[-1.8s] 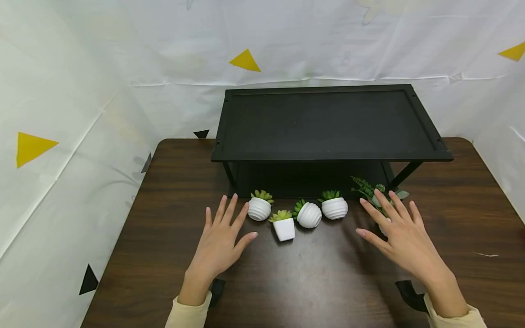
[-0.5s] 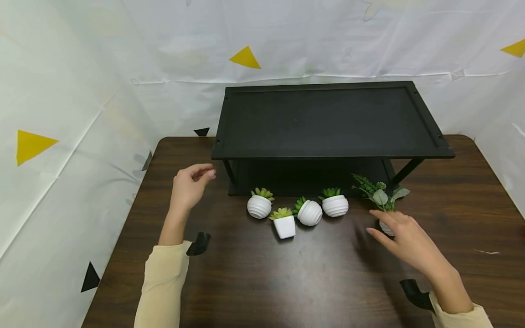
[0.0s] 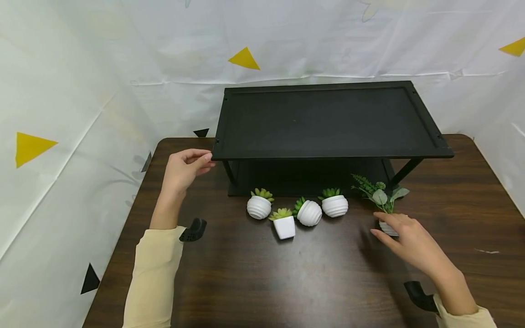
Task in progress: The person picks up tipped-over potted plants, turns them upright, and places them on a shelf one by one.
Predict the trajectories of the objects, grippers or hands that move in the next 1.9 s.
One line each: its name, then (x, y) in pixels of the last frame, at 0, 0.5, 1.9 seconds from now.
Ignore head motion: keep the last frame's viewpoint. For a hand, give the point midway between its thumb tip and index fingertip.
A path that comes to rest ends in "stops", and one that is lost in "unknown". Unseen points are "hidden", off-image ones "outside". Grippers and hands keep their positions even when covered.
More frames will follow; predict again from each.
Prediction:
right hand: (370, 221) (377, 218) (395, 218)

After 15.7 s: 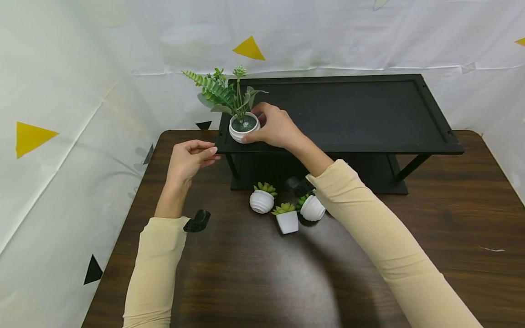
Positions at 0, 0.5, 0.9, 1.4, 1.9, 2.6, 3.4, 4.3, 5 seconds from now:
right hand: (250, 128) (255, 130) (265, 133) (283, 140) (297, 146) (312, 152) (321, 155) (330, 168) (342, 185)

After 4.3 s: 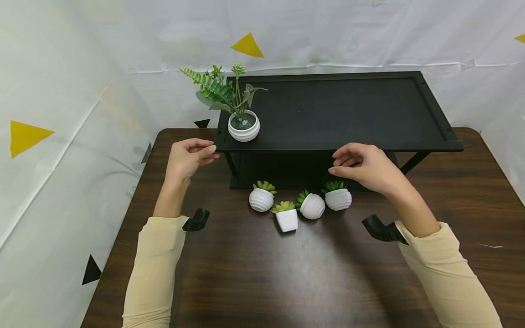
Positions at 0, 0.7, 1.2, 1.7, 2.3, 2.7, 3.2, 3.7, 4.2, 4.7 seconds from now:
right hand: (330, 166) (341, 183) (346, 189) (346, 193) (340, 195) (339, 196) (340, 196) (340, 197) (341, 199) (343, 201)

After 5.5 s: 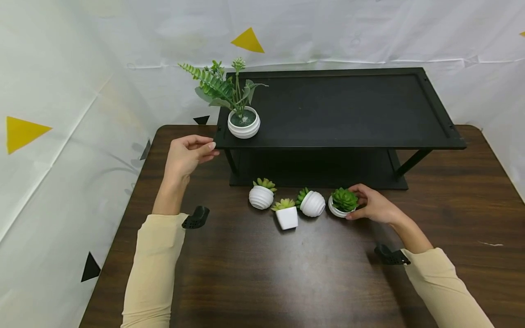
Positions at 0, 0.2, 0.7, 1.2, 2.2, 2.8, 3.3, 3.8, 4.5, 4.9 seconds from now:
dark green succulent in white ribbed pot: (343, 202) (343, 202) (342, 203) (341, 202) (349, 197) (350, 186) (347, 176) (338, 164) (323, 141) (316, 134)
right hand: (344, 203) (344, 202) (342, 202) (342, 202) (350, 197) (351, 188) (348, 179) (339, 167) (325, 147) (320, 139)

